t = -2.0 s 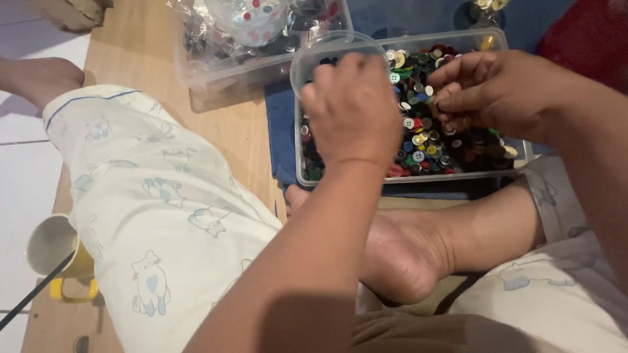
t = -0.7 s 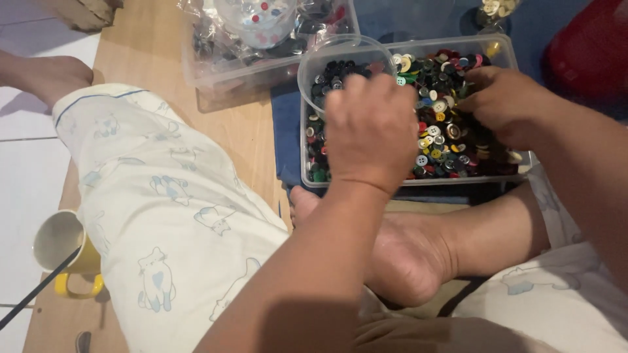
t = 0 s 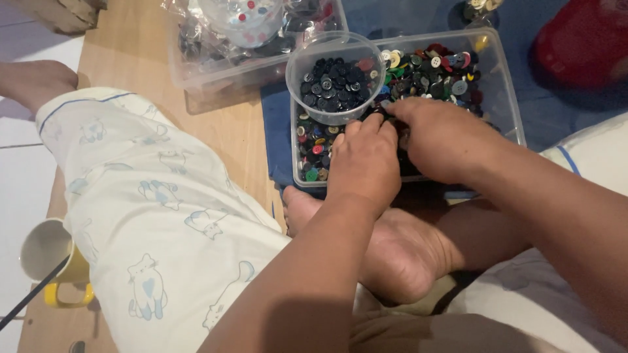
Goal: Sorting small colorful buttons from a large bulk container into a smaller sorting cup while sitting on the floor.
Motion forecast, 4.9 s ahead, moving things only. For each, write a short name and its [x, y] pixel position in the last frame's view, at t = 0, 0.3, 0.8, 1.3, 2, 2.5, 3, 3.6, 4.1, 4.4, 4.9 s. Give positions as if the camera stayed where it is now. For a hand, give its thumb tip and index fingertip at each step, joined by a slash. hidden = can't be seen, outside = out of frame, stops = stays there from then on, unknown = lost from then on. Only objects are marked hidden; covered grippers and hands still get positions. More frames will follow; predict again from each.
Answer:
left hand: [382, 152]/[388, 136] [386, 159]/[389, 138] [388, 162]/[393, 145] [392, 158]/[398, 152] [401, 154]/[403, 151] [399, 160]/[401, 155] [390, 164]/[398, 154] [393, 167]/[398, 157] [396, 167]/[402, 159] [395, 167]/[400, 161] [401, 161]/[404, 157]
right hand: [418, 137]/[391, 110] [473, 112]/[454, 101] [465, 114]/[448, 100] [448, 101]/[452, 78] [432, 78]/[431, 73] [399, 47]/[393, 39] [451, 93]/[438, 72] [439, 130]/[415, 116] [464, 101]/[463, 84] [457, 103]/[458, 84] [457, 103]/[455, 96]

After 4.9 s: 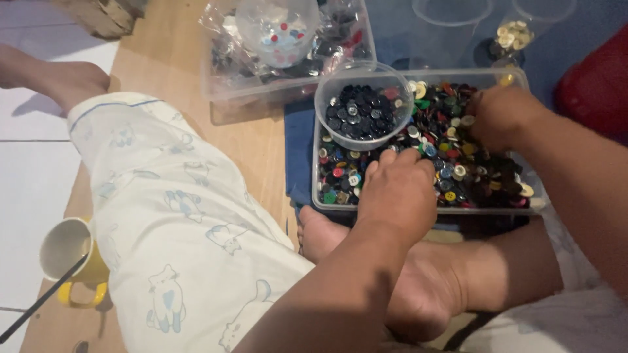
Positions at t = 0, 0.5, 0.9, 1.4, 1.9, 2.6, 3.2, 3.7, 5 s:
handful of mixed colorful buttons: hidden [468, 140] [470, 146] [462, 148] [466, 153] [472, 152] [467, 152] [464, 153] hidden
left hand: [418, 184]/[422, 179] [445, 153]/[444, 143] [445, 163]/[447, 153] [442, 165]/[445, 160] [453, 165]/[454, 160] [446, 159]/[450, 159] [441, 159]/[453, 154] [455, 166]/[467, 159] [379, 123]/[381, 133]
right hand: [475, 128]/[472, 121] [468, 121]/[460, 130] [487, 128]/[470, 135] [474, 144]/[457, 142] [474, 156]/[450, 133] [486, 137]/[454, 127] [484, 149]/[455, 119] [482, 155]/[460, 109] [497, 131]/[491, 120]

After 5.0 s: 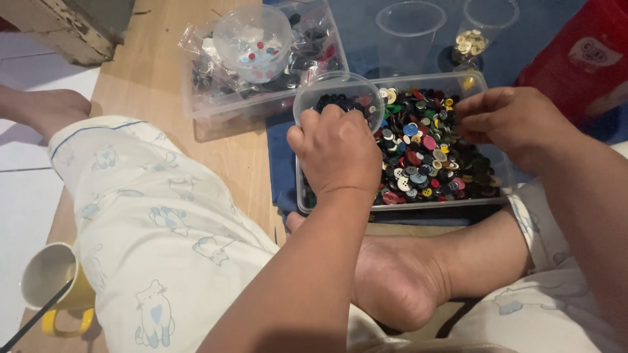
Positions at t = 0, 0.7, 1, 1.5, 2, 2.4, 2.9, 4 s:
left hand: [355, 125]/[358, 134] [430, 134]/[421, 138] [391, 113]/[387, 115] [382, 128]/[379, 133] [412, 171]/[409, 175] [426, 140]/[415, 152] [378, 117]/[374, 122] [377, 176]/[381, 178]
right hand: [464, 127]/[458, 117] [450, 128]/[448, 115] [443, 153]/[432, 140] [458, 139]/[449, 131] [435, 183]/[431, 179] [440, 141]/[433, 151] [449, 176]/[445, 168] [414, 184]/[407, 176]

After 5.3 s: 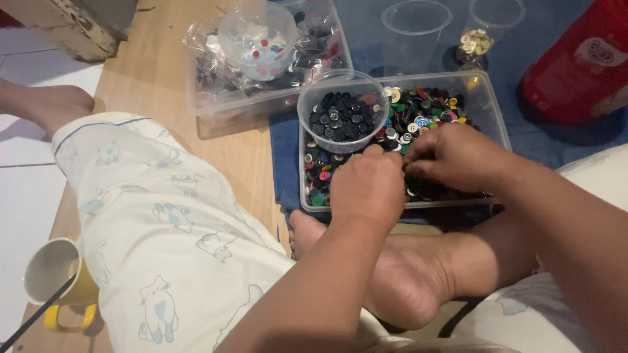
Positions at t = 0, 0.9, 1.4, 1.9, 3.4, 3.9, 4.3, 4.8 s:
small bunch of dark buttons: hidden hidden hidden [413, 135] [409, 146] [411, 148] [423, 141] [423, 142]
left hand: [399, 165]/[390, 175] [393, 155]/[389, 161] [384, 177]/[386, 181] [406, 139]/[402, 143] [404, 160]/[402, 165] [404, 162]/[408, 161] [406, 161]/[409, 160] [410, 159]/[413, 156]
right hand: [412, 168]/[409, 168] [416, 171]/[412, 163] [402, 172]/[402, 171] [427, 132]/[421, 135] [420, 147]/[415, 143] [420, 152]/[412, 146] [432, 134]/[421, 128] [434, 134]/[421, 123]

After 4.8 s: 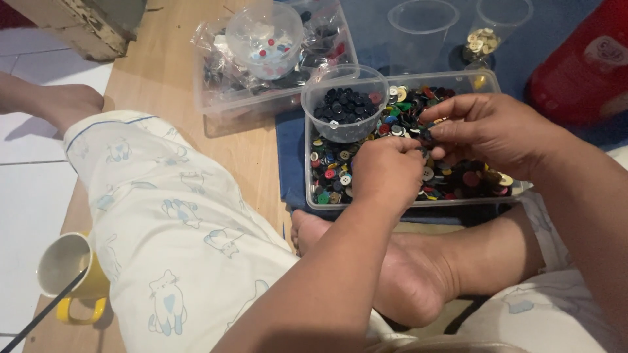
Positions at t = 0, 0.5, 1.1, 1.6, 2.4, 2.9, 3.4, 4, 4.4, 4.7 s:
clear round cup of dark buttons: [344, 103] [344, 103] [344, 103] [350, 108] [426, 105] [460, 98] [464, 91] stops
left hand: [413, 156]/[417, 152] [419, 150]/[415, 149] [363, 114]/[356, 115] [348, 129]/[309, 109] [406, 130]/[377, 95] [379, 173]/[380, 156] [367, 182]/[371, 168] [367, 189]/[374, 175] [367, 176]/[366, 166] [381, 187]/[367, 166]
right hand: [437, 130]/[425, 120] [434, 140]/[422, 128] [452, 140]/[443, 126] [424, 163]/[405, 152] [468, 104]/[461, 93] [502, 90]/[516, 59] [400, 153]/[393, 151] [406, 164]/[398, 158] [436, 122]/[430, 106] [415, 155]/[400, 141]

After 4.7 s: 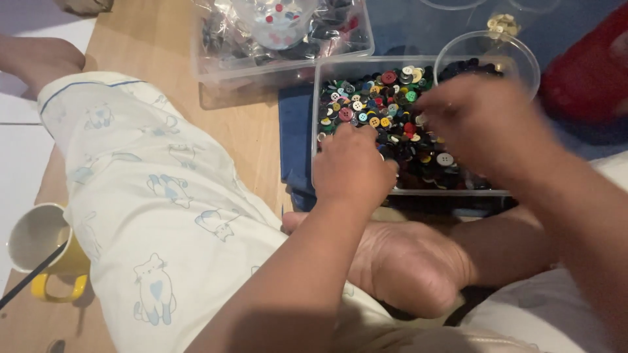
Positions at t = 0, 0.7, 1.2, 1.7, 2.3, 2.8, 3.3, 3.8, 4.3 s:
few dark and teal buttons: hidden hidden hidden hidden [396, 114] [395, 116] [402, 96] [398, 91] [400, 90]
green button: hidden hidden hidden hidden hidden [413, 101] [429, 82] hidden hidden
left hand: [387, 171]/[373, 148] [358, 130]/[361, 118] [347, 90]/[353, 92] [391, 113]/[393, 112] [385, 112]/[379, 101] [389, 90]/[398, 89] [390, 94]/[395, 68] [392, 97]/[390, 66] [395, 90]/[392, 79]
right hand: [426, 139]/[410, 123] [409, 155]/[405, 144] [403, 165]/[402, 151] [417, 150]/[415, 132] [414, 128]/[416, 111] [426, 106]/[422, 103] [438, 90]/[440, 89] [438, 88]/[435, 77] [439, 88]/[435, 76]

